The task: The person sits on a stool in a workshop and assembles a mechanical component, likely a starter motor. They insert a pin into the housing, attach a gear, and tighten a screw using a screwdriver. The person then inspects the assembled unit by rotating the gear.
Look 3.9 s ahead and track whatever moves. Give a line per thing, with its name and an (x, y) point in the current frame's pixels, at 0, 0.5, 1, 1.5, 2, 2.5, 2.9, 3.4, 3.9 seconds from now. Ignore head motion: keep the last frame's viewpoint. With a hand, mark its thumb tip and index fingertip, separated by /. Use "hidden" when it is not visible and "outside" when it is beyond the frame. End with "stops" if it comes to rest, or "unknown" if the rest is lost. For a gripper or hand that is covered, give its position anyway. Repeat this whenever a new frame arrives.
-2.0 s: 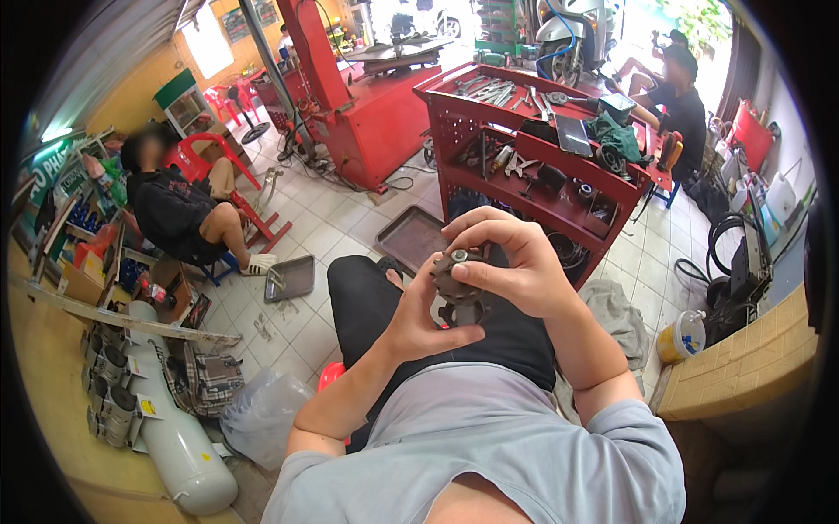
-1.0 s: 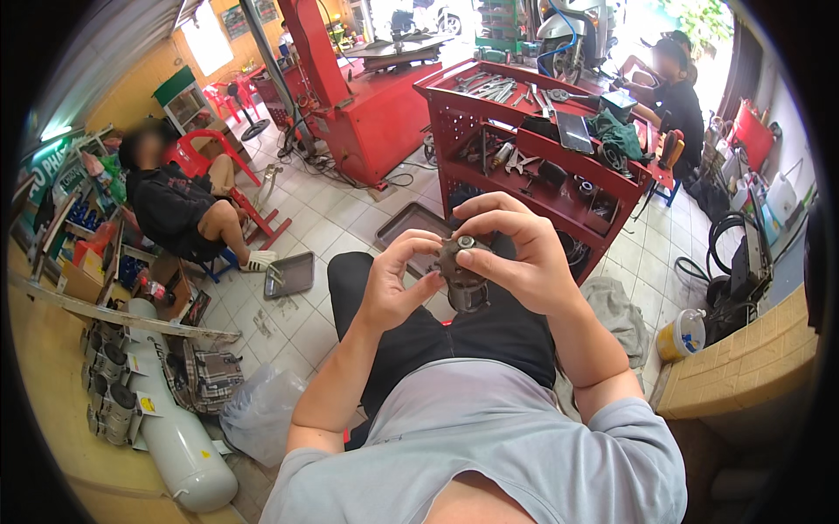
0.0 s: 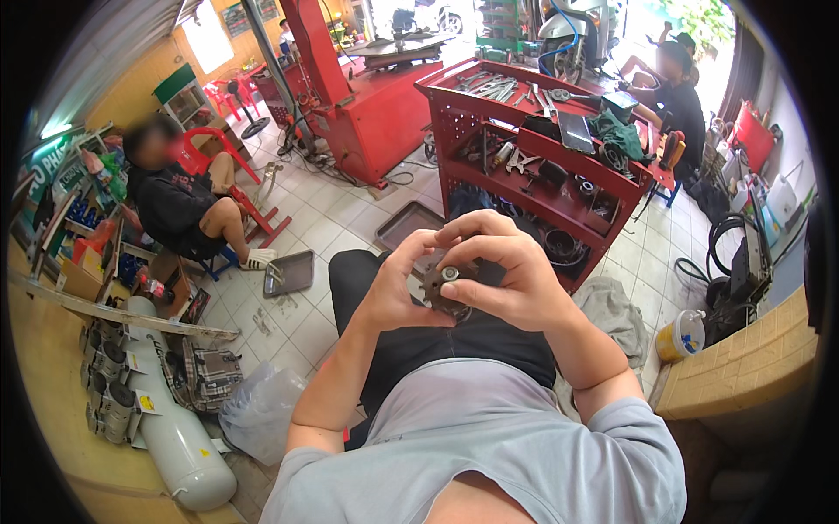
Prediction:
dark metal gear assembly with shaft: (447, 284) (465, 279) (444, 309) (458, 284) (453, 283) (442, 287) (464, 279) (450, 286) (452, 268)
left hand: (457, 320)/(455, 246) (438, 297)/(448, 256) (454, 359)/(472, 271) (435, 295)/(437, 255) (461, 337)/(468, 250) (457, 330)/(460, 250) (439, 290)/(443, 256) (469, 338)/(477, 264) (431, 263)/(427, 231)
right hand: (451, 292)/(450, 267) (462, 270)/(462, 245) (441, 314)/(435, 289) (453, 278)/(452, 253) (449, 274)/(450, 252) (444, 292)/(441, 268) (455, 272)/(455, 247) (446, 281)/(442, 256) (454, 266)/(456, 241)

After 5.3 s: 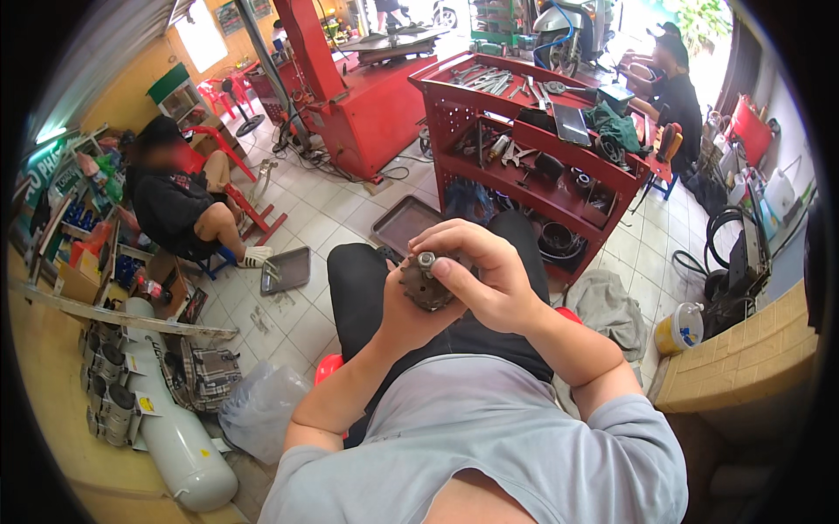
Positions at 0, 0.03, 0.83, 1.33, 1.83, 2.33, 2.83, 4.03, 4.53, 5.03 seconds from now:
right hand: (429, 284)/(430, 251) (429, 286)/(429, 251) (433, 276)/(426, 250) (434, 272)/(425, 248) (432, 276)/(431, 249) (433, 274)/(430, 245) (432, 276)/(431, 244) (433, 272)/(429, 242) (435, 268)/(426, 241) (428, 270)/(422, 243)

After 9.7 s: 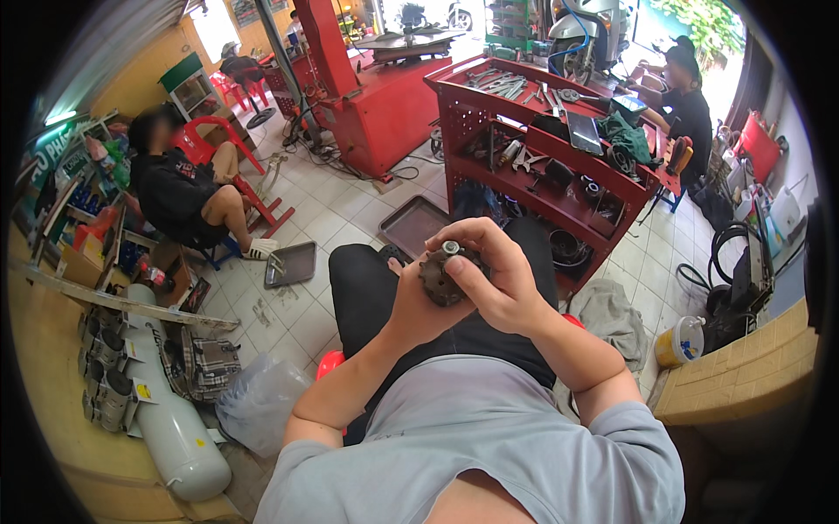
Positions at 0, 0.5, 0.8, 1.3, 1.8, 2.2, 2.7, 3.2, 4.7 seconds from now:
dark metal gear assembly with shaft: (448, 272) (450, 274) (447, 273) (452, 274) (451, 273) (449, 272) (451, 273) (454, 273) (363, 255)
left hand: (481, 298)/(467, 258) (482, 299)/(468, 257) (481, 298)/(469, 254) (481, 299)/(468, 259) (480, 298)/(468, 259) (480, 297)/(466, 260) (481, 296)/(468, 255) (481, 298)/(469, 260) (393, 263)/(381, 242)
right hand: (443, 270)/(447, 239) (448, 263)/(444, 236) (446, 265)/(444, 237) (447, 265)/(446, 236) (446, 264)/(449, 237) (447, 262)/(451, 235) (451, 257)/(450, 235) (450, 261)/(448, 235) (495, 271)/(502, 263)

